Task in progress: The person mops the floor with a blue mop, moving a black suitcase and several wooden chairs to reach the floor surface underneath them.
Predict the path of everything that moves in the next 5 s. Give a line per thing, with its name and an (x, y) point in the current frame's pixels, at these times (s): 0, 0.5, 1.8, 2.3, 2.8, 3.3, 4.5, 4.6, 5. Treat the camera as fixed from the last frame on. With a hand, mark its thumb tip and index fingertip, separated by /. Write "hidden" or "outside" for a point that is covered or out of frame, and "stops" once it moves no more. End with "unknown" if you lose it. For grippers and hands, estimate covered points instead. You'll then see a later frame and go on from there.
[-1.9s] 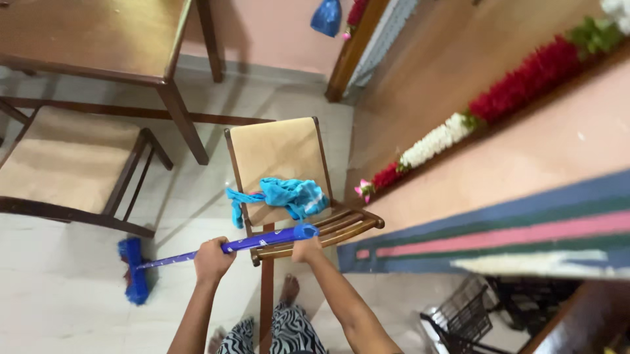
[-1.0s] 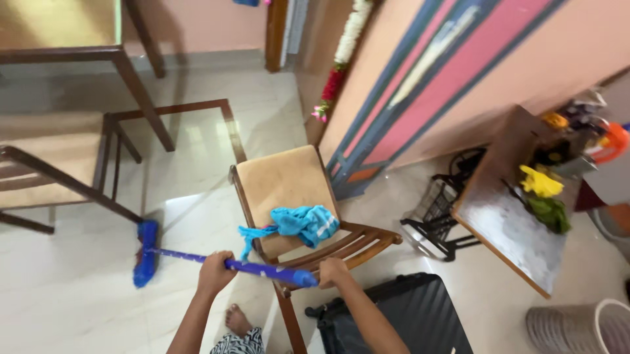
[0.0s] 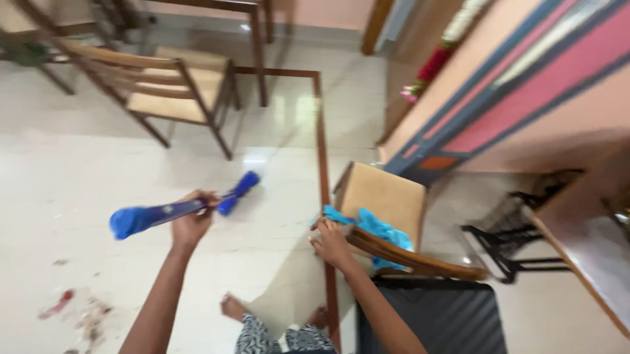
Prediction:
blue long-handled mop: (197, 205) (141, 221) (182, 141) (131, 111) (173, 70) (285, 57) (335, 2) outside outside
left hand: (212, 207)/(213, 204) (106, 203)/(88, 199) (116, 94)/(127, 110) (105, 35)/(103, 60) outside/(149, 19) outside/(262, 4) outside outside outside
right hand: (308, 241)/(312, 230) (171, 242)/(178, 231) (225, 162)/(221, 154) (140, 146)/(150, 133) (205, 115)/(206, 108) (298, 98)/(302, 98) (332, 44)/(333, 46) (333, 34)/(334, 35) outside/(321, 0)

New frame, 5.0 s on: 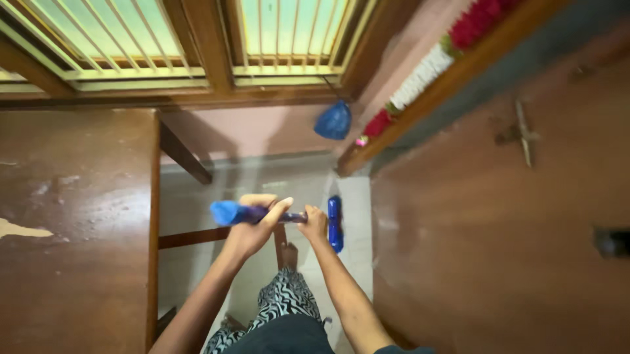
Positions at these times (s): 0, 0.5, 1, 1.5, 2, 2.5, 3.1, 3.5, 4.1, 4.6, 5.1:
blue long-handled mop: (289, 217) (220, 197) (296, 126) (295, 127) (204, 176) (199, 171) (213, 186) (209, 217) (233, 225) (210, 321) (274, 316)
left hand: (288, 203)/(272, 224) (221, 150)/(206, 185) (305, 87)/(293, 107) (291, 68)/(282, 94) (169, 150)/(171, 172) (170, 150)/(163, 163) (173, 179)/(167, 186) (176, 221)/(178, 233) (219, 229)/(217, 246) outside outside
right hand: (298, 216)/(303, 216) (251, 200)/(254, 196) (309, 142)/(312, 139) (312, 152)/(317, 149) (232, 177)/(236, 173) (225, 175)/(223, 168) (223, 189)/(226, 186) (213, 183)/(210, 192) (216, 183)/(215, 190) (222, 277)/(223, 276) (278, 256)/(273, 260)

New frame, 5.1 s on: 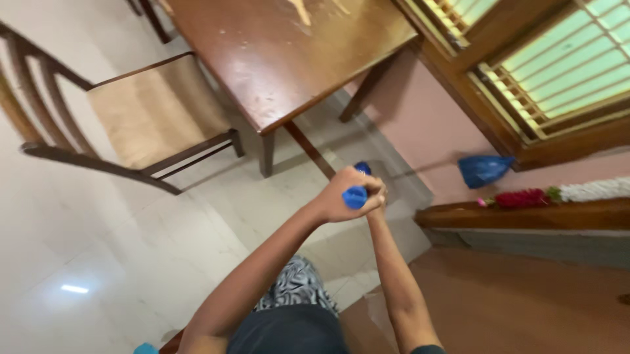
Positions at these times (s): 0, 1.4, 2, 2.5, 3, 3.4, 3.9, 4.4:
blue long-handled mop: (360, 190) (301, 217) (208, 231) (212, 262) (259, 265) (151, 259) (288, 261) (320, 291)
left hand: (378, 200)/(365, 199) (295, 241)/(286, 256) (160, 241)/(146, 261) (167, 306)/(135, 309) (222, 292)/(208, 301) (110, 297)/(78, 318) (256, 307)/(235, 309) (295, 335)/(281, 333)
right hand: (369, 178)/(361, 178) (296, 198)/(298, 195) (237, 222)/(238, 216) (237, 252)/(244, 244) (280, 253)/(283, 252) (181, 246)/(187, 237) (304, 241)/(311, 242) (325, 266)/(334, 263)

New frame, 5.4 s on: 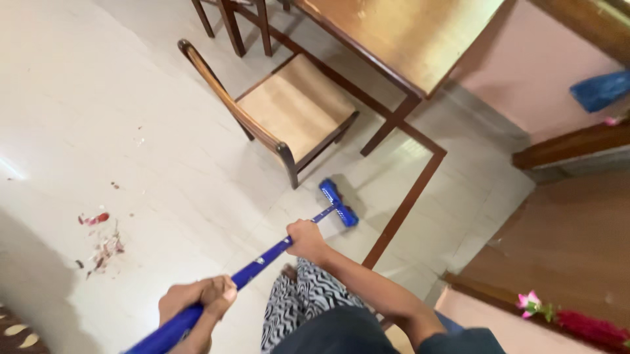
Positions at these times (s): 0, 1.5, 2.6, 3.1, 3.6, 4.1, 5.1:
blue long-handled mop: (268, 257) (111, 238) (57, 269) (73, 270) (141, 209) (165, 184) (81, 229)
wooden chair with beige seat: (290, 113) (290, 113) (290, 113) (290, 113) (290, 113) (291, 119) (253, 193)
left hand: (230, 286)/(210, 311) (71, 297)/(73, 274) outside (40, 307)/(11, 309) (161, 204)/(153, 212) (181, 178)/(173, 187) (95, 209)/(85, 223)
right hand: (288, 245)/(293, 237) (131, 228)/(137, 222) (89, 254)/(91, 244) (114, 262)/(116, 250) (235, 150)/(233, 144) (251, 143)/(263, 149) (216, 274)/(222, 270)

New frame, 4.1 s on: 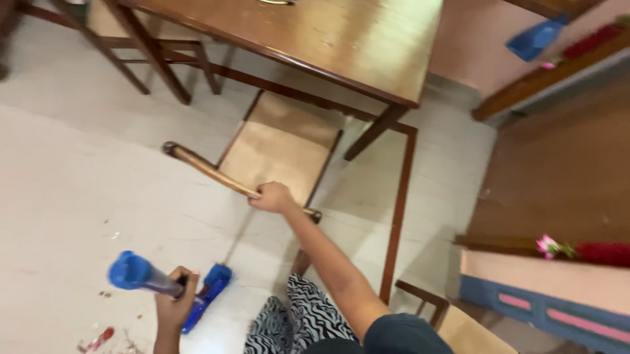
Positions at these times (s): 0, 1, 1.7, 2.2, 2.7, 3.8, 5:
blue long-handled mop: (182, 287) outside outside outside outside outside (137, 278)
wooden chair with beige seat: (276, 157) (270, 234) (306, 332) outside outside outside outside
left hand: (196, 274)/(191, 286) (120, 351)/outside outside outside outside outside (65, 289)/(44, 306)
right hand: (249, 201)/(262, 201) (261, 345)/(264, 337) outside outside outside outside (199, 264)/(202, 263)

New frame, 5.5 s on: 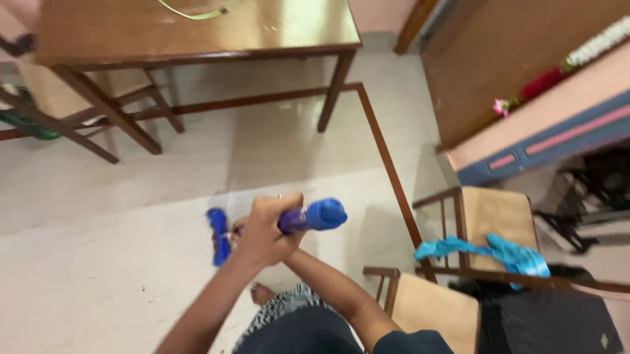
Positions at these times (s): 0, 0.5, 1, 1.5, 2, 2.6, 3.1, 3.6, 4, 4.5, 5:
blue long-handled mop: (266, 224) (344, 151) (409, 153) (321, 124) (300, 106) (407, 84) (396, 43) (386, 32) (396, 5) outside outside
left hand: (305, 228)/(294, 220) (344, 145)/(327, 148) (412, 144)/(402, 145) (344, 83)/(339, 94) (339, 68)/(320, 79) (419, 53)/(408, 54) (404, 26)/(399, 29) (398, 3)/(396, 6) outside outside outside
right hand: (246, 231)/(249, 225) (344, 160)/(350, 154) (406, 163)/(408, 154) (310, 146)/(317, 142) (296, 140)/(299, 136) (404, 106)/(404, 103) (389, 61)/(388, 62) (380, 53)/(380, 52) (395, 29)/(398, 26) (392, 15)/(393, 13) (370, 20)/(370, 19)

